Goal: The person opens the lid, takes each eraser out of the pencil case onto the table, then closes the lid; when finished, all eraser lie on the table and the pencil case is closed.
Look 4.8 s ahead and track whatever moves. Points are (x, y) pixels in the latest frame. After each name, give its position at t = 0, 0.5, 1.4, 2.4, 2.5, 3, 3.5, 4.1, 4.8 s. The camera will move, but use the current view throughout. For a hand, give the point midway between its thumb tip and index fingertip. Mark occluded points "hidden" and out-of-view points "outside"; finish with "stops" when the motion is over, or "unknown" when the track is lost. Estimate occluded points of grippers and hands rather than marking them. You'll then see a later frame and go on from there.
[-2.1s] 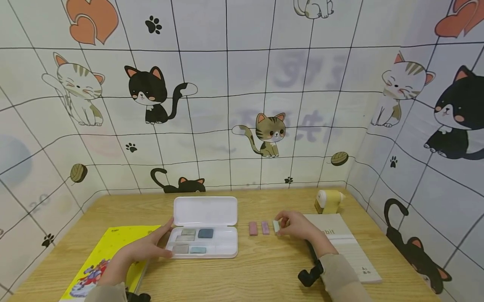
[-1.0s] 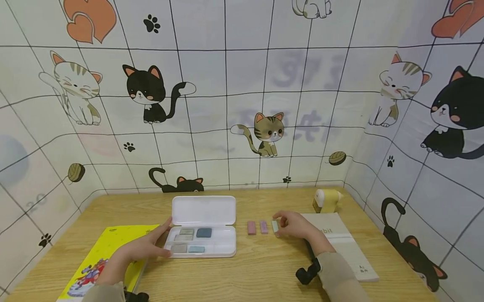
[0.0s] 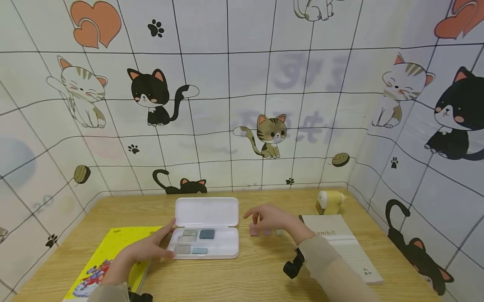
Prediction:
dark blue eraser: (207, 234) (207, 234) (207, 234) (207, 234) (207, 234) (208, 235) (212, 230) (219, 229) (227, 230)
right hand: (250, 223) (225, 226) (211, 234) (210, 237) (210, 237) (211, 237) (214, 233) (221, 232) (229, 233)

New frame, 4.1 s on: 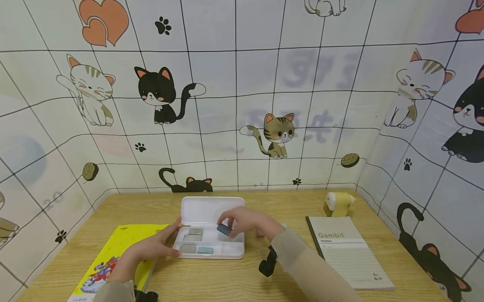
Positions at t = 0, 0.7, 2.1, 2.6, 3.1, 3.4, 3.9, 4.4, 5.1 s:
dark blue eraser: (225, 229) (233, 230) (273, 222) (288, 222) (295, 223) (297, 225) (296, 227) stops
right hand: (227, 232) (235, 234) (274, 225) (289, 224) (297, 225) (298, 228) (297, 230) (297, 231) (288, 225)

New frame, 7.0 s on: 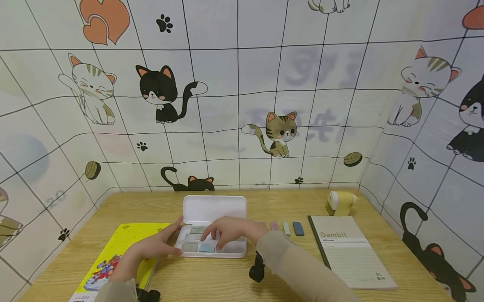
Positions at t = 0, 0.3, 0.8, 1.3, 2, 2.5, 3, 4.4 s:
light blue eraser: (206, 248) (206, 248) (206, 248) (206, 249) (212, 242) (222, 234) (227, 235) (263, 242)
right hand: (212, 246) (210, 248) (210, 250) (210, 249) (214, 244) (224, 235) (230, 236) (266, 246)

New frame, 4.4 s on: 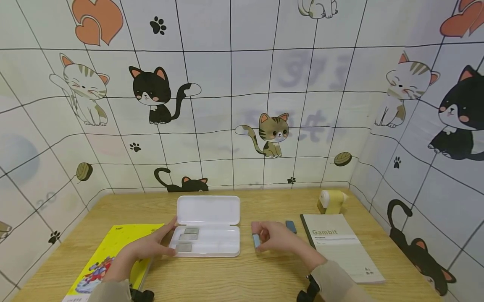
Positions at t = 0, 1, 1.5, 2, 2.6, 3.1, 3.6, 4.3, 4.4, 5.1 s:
right hand: (260, 245) (260, 249) (260, 249) (256, 243) (215, 237) (197, 242) (187, 246) stops

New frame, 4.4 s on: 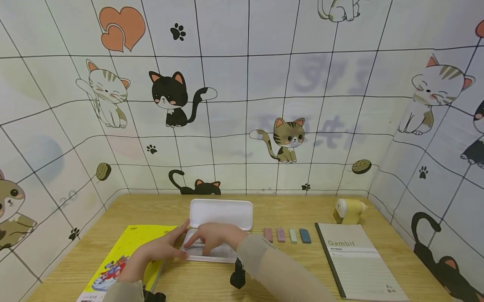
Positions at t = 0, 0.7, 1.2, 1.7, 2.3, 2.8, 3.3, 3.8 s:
wide light grey eraser: (195, 251) (195, 251) (201, 245) (203, 244) (213, 241) (227, 240) (247, 240) (265, 241)
right hand: (197, 253) (198, 252) (205, 247) (207, 246) (215, 243) (229, 242) (249, 242) (267, 244)

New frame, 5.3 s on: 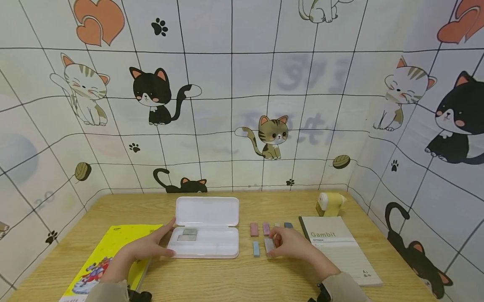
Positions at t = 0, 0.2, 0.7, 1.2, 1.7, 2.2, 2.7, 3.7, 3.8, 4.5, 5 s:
right hand: (271, 248) (271, 249) (271, 250) (271, 250) (270, 250) (252, 234) (215, 228) (194, 233) stops

